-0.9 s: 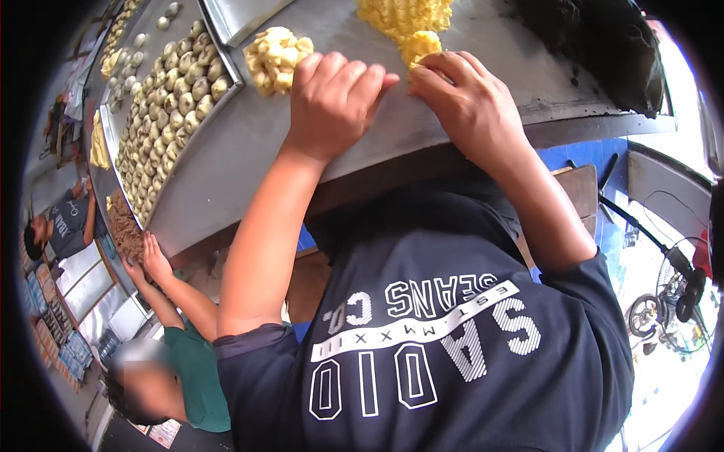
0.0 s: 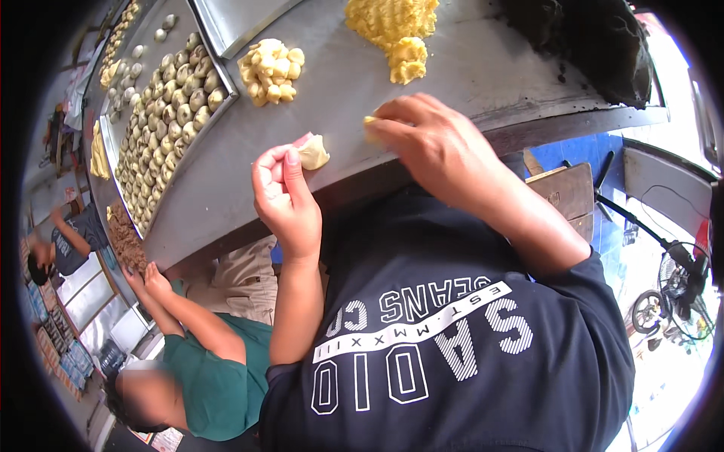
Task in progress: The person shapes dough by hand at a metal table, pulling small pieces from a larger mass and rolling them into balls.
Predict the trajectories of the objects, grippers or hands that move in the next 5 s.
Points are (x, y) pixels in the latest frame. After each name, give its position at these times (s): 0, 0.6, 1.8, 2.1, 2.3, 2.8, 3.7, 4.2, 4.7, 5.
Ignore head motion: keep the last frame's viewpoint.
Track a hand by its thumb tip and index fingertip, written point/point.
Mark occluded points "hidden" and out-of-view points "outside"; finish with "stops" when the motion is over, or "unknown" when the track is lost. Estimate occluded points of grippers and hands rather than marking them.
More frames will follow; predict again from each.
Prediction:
pale dough piece: (313, 153) (328, 137) (333, 150) (338, 150) (344, 164) (324, 164) (288, 165) (322, 133) (334, 144) (333, 160)
small lump of yellow filling: (407, 60) (407, 60) (407, 60) (407, 60) (407, 60) (407, 60) (400, 72) (397, 79) (358, 71) (389, 82)
pinch of yellow filling: (371, 128) (336, 148) (391, 100) (384, 101) (366, 105) (321, 119) hidden hidden hidden hidden
left hand: (301, 155)/(292, 137) (365, 139)/(344, 132) (315, 131)/(337, 137) (379, 168)/(356, 146) (386, 184)/(362, 153) (396, 193)/(365, 172) (331, 167)/(308, 161) (339, 141)/(338, 136) (334, 147)/(328, 102) (339, 164)/(323, 126)
right hand: (393, 145)/(379, 132) (360, 164)/(345, 155) (407, 113)/(399, 102) (395, 115)/(393, 109) (376, 161)/(373, 155) (350, 161)/(338, 122) (355, 64)/(353, 50) (415, 89)/(396, 72) (372, 76)/(367, 74) (402, 105)/(380, 94)

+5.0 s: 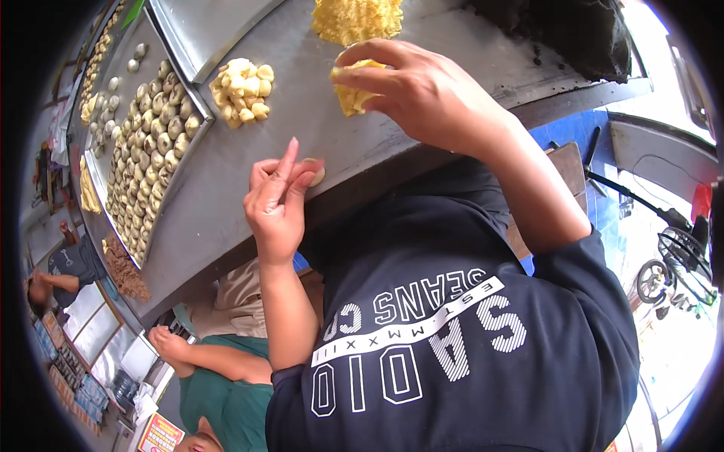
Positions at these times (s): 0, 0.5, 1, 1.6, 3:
pale dough piece: (313, 173) (312, 168) (309, 167) (312, 170) (295, 155)
small lump of yellow filling: (358, 88) (373, 113) (377, 78) (364, 56) (364, 56)
left hand: (319, 177)/(299, 140) (308, 182)/(304, 176) (314, 170)/(306, 171) (295, 154)/(290, 155) (300, 163)/(289, 146)
right hand: (375, 110)/(351, 101) (401, 141)/(376, 132) (391, 108)/(374, 97) (405, 119)/(397, 115) (380, 92)/(386, 86)

